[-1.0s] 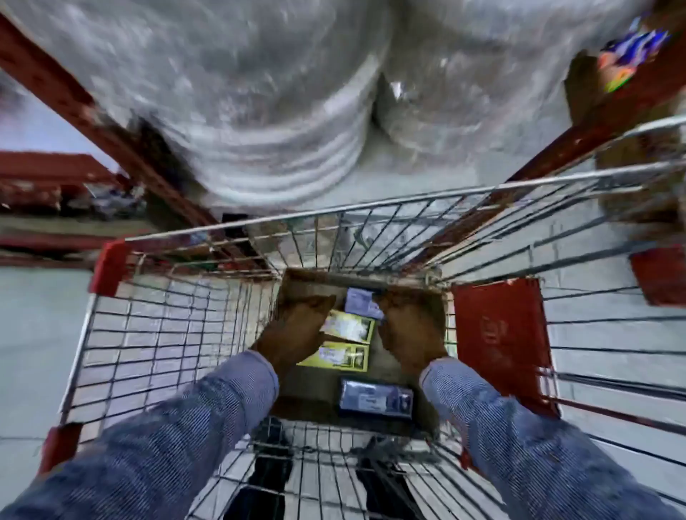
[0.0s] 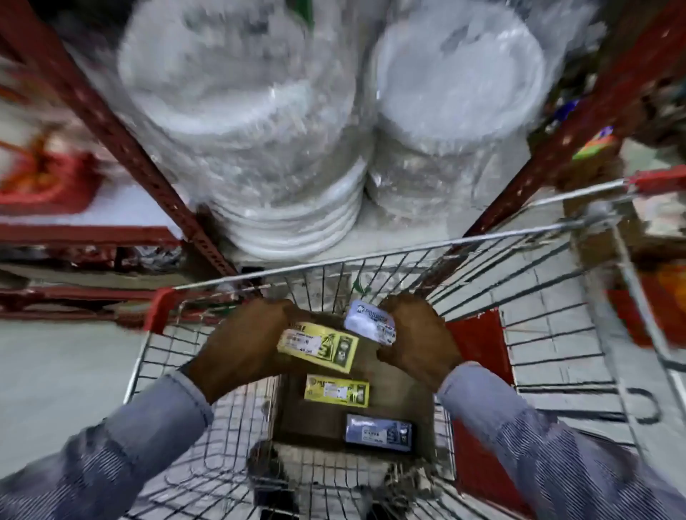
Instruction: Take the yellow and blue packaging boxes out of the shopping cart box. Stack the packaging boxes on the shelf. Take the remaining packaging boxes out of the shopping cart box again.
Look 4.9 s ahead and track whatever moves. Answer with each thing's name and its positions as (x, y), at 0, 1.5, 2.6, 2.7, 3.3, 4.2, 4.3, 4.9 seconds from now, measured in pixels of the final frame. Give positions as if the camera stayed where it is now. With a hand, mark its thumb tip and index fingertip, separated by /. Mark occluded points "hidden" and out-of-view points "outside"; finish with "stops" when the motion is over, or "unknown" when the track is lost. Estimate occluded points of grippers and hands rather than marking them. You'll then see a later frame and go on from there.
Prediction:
yellow packaging box: (337, 391) (337, 391) (337, 391) (337, 391) (337, 391) (345, 387) (344, 380) (236, 213)
blue packaging box: (378, 432) (378, 432) (378, 432) (378, 432) (378, 432) (367, 423) (368, 414) (404, 262)

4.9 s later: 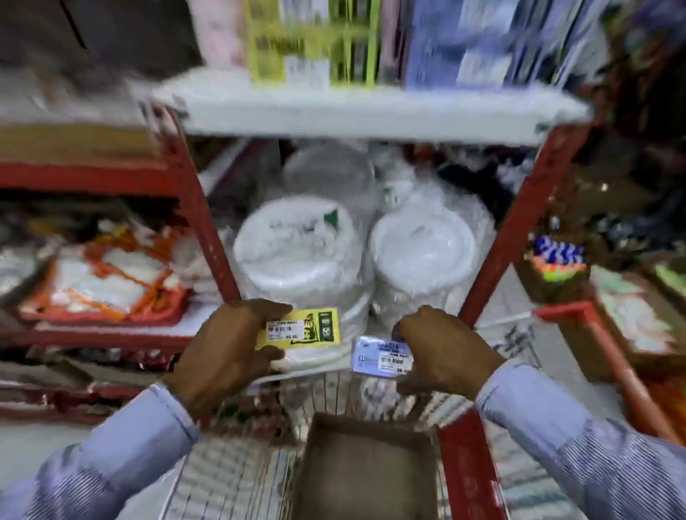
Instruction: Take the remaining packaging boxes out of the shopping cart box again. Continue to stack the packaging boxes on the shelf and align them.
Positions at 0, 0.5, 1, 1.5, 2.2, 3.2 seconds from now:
yellow packaging box: (299, 329) outside outside outside outside outside
blue packaging box: (386, 357) outside outside outside outside outside
left hand: (279, 355)/(287, 306) (199, 84)/outside outside outside outside outside
right hand: (399, 388)/(407, 353) (507, 81)/(555, 9) outside outside outside outside

